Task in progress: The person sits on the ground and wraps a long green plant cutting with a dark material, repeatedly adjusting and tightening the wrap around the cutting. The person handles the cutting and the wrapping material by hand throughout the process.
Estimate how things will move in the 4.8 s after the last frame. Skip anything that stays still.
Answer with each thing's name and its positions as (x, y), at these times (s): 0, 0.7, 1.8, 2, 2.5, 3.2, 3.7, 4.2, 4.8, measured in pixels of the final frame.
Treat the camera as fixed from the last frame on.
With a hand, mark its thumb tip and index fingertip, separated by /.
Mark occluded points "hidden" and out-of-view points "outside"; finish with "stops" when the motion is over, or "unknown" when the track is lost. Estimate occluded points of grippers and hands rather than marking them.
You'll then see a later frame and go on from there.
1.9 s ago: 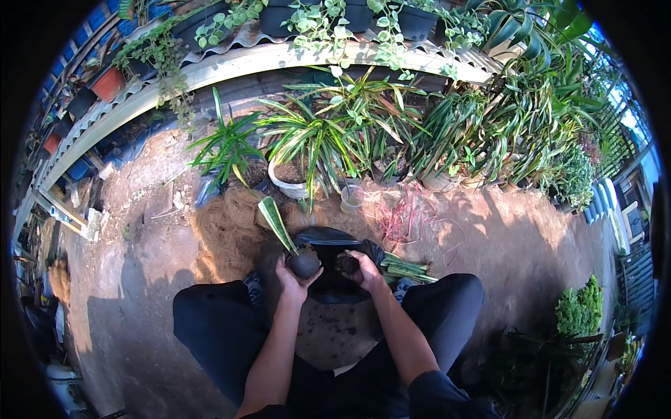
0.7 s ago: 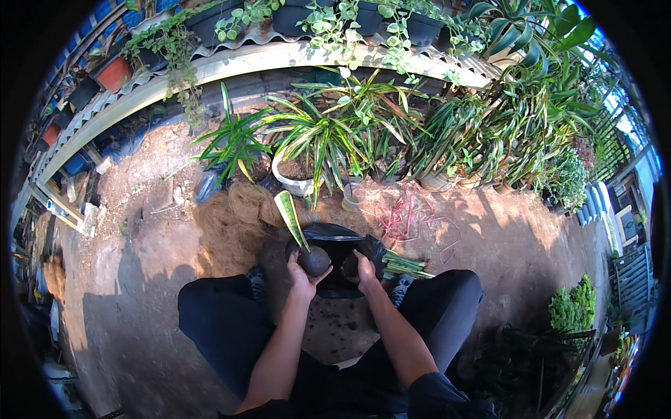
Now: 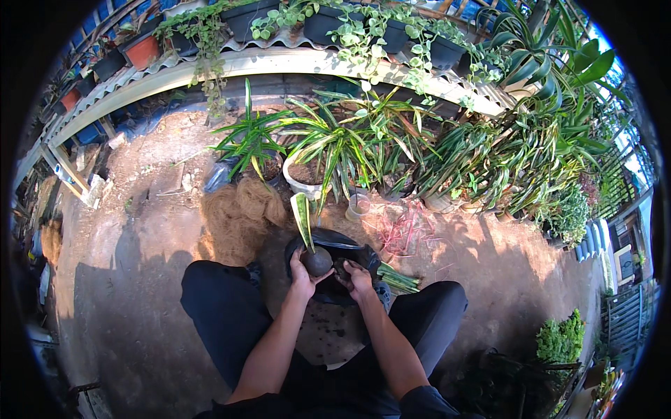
snake plant cutting in a dark soil ball: (316, 259) (307, 263) (292, 258) (296, 258) (311, 258) stops
clump of dark soil: (343, 270) (333, 274) (318, 272) (330, 265) (339, 261) stops
left hand: (301, 246)/(316, 247) (289, 249)/(306, 249) (272, 247)/(291, 247) (277, 248)/(296, 248) (294, 244)/(310, 244) stops
right hand: (348, 260)/(345, 259) (333, 268)/(334, 265) (319, 279)/(315, 268) (327, 266)/(327, 257) (339, 259)/(336, 252) (342, 262)/(339, 255) (342, 259)/(338, 256) (344, 261)/(341, 256) (338, 263)/(339, 255)

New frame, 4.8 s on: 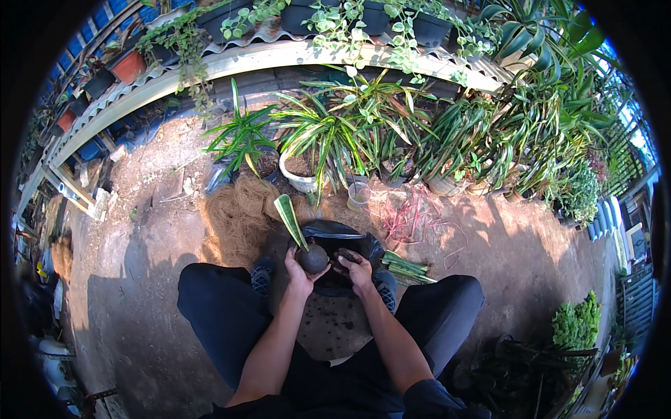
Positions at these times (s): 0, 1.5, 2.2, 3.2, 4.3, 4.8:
snake plant cutting in a dark soil ball: (311, 257) (322, 254) (327, 251) (328, 253) (325, 256) (328, 258)
clump of dark soil: (345, 258) (353, 250) (357, 245) hidden hidden hidden
left hand: (292, 246)/(311, 245) (297, 246)/(318, 242) (310, 245)/(321, 240) (308, 247)/(325, 242) (307, 245)/(326, 241) (309, 245)/(330, 244)
right hand: (339, 258)/(340, 250) (349, 243)/(347, 241) (358, 233)/(352, 235) (343, 248)/(351, 236) (320, 255)/(332, 235) (337, 252)/(334, 238)

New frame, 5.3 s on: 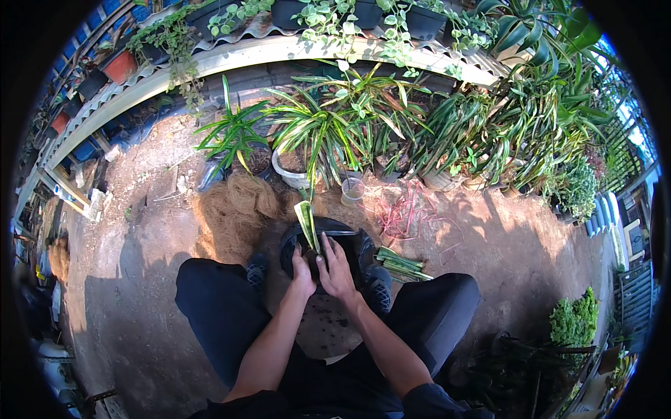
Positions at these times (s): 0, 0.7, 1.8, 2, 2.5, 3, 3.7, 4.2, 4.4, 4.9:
snake plant cutting in a dark soil ball: (316, 258) (329, 251) (327, 240) (327, 244) (328, 256) (326, 257) (322, 252) stops
left hand: (296, 242)/(320, 239) (303, 227)/(328, 237) (316, 227)/(330, 231) (316, 230)/(330, 230) (319, 239)/(330, 240) (319, 244)/(327, 241) (314, 243)/(321, 241) (314, 244)/(319, 238) (316, 245)/(321, 240) (321, 254)/(322, 240)
right hand: (322, 257)/(324, 238) (319, 249)/(326, 238) (339, 228)/(327, 227) (339, 232)/(328, 227) (335, 244)/(327, 238) (332, 243)/(324, 240) (331, 243)/(322, 238) (320, 260)/(321, 234) (318, 265)/(322, 235) (328, 261)/(325, 236)

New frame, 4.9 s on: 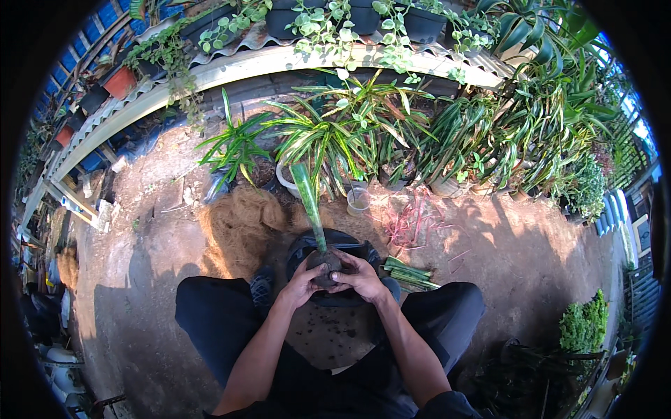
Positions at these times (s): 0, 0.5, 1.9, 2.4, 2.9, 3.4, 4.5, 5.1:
snake plant cutting in a dark soil ball: (324, 264) (326, 261) (337, 257) (331, 261) (332, 265) (335, 267) (329, 255) (327, 251)
left hand: (325, 268)/(326, 254) (317, 256)/(326, 250) (325, 254)/(334, 250) (318, 253)/(330, 249) (321, 255)/(330, 249) (321, 257)/(331, 251) (312, 249)/(326, 248) (319, 254)/(324, 246)
right hand: (332, 276)/(329, 250) (336, 261)/(331, 246) (324, 274)/(337, 246) (332, 262)/(334, 246) (328, 261)/(330, 250) (333, 257)/(330, 250) (340, 248)/(336, 239) (328, 257)/(335, 235)

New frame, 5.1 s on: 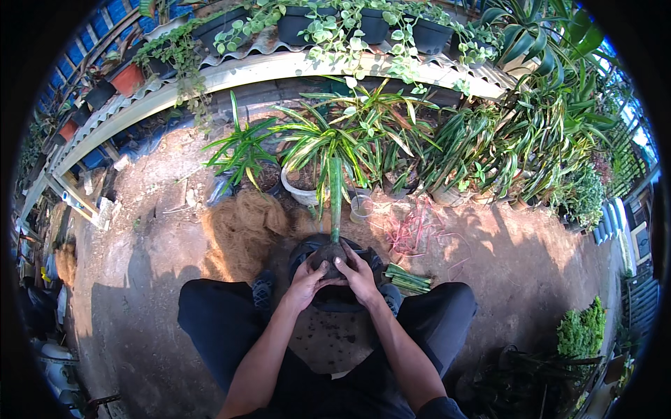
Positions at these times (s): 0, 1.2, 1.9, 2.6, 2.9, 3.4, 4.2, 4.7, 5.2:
snake plant cutting in a dark soil ball: (331, 257) (326, 266) (328, 266) (326, 273) (328, 273) (330, 271) (342, 260) (338, 255) (336, 258)
right hand: (333, 262)/(340, 241) (333, 270)/(332, 248) (334, 263)/(333, 248) (329, 270)/(330, 254) (330, 267)/(332, 255) (339, 261)/(334, 254) (336, 262)/(346, 249) (329, 277)/(346, 242) (339, 272)/(342, 245)

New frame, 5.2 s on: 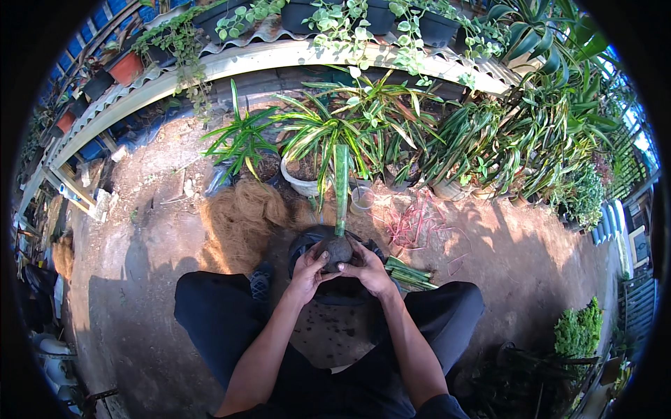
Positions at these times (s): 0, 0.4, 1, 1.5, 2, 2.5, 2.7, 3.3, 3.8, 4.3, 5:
right hand: (340, 264)/(343, 236) (341, 260)/(341, 239) (326, 271)/(336, 237) (328, 269)/(342, 236) (327, 268)/(339, 236) (334, 265)/(336, 240) (336, 263)/(337, 239) (339, 251)/(335, 239) (352, 238)/(336, 238) (348, 240)/(335, 241) (343, 247)/(344, 236)

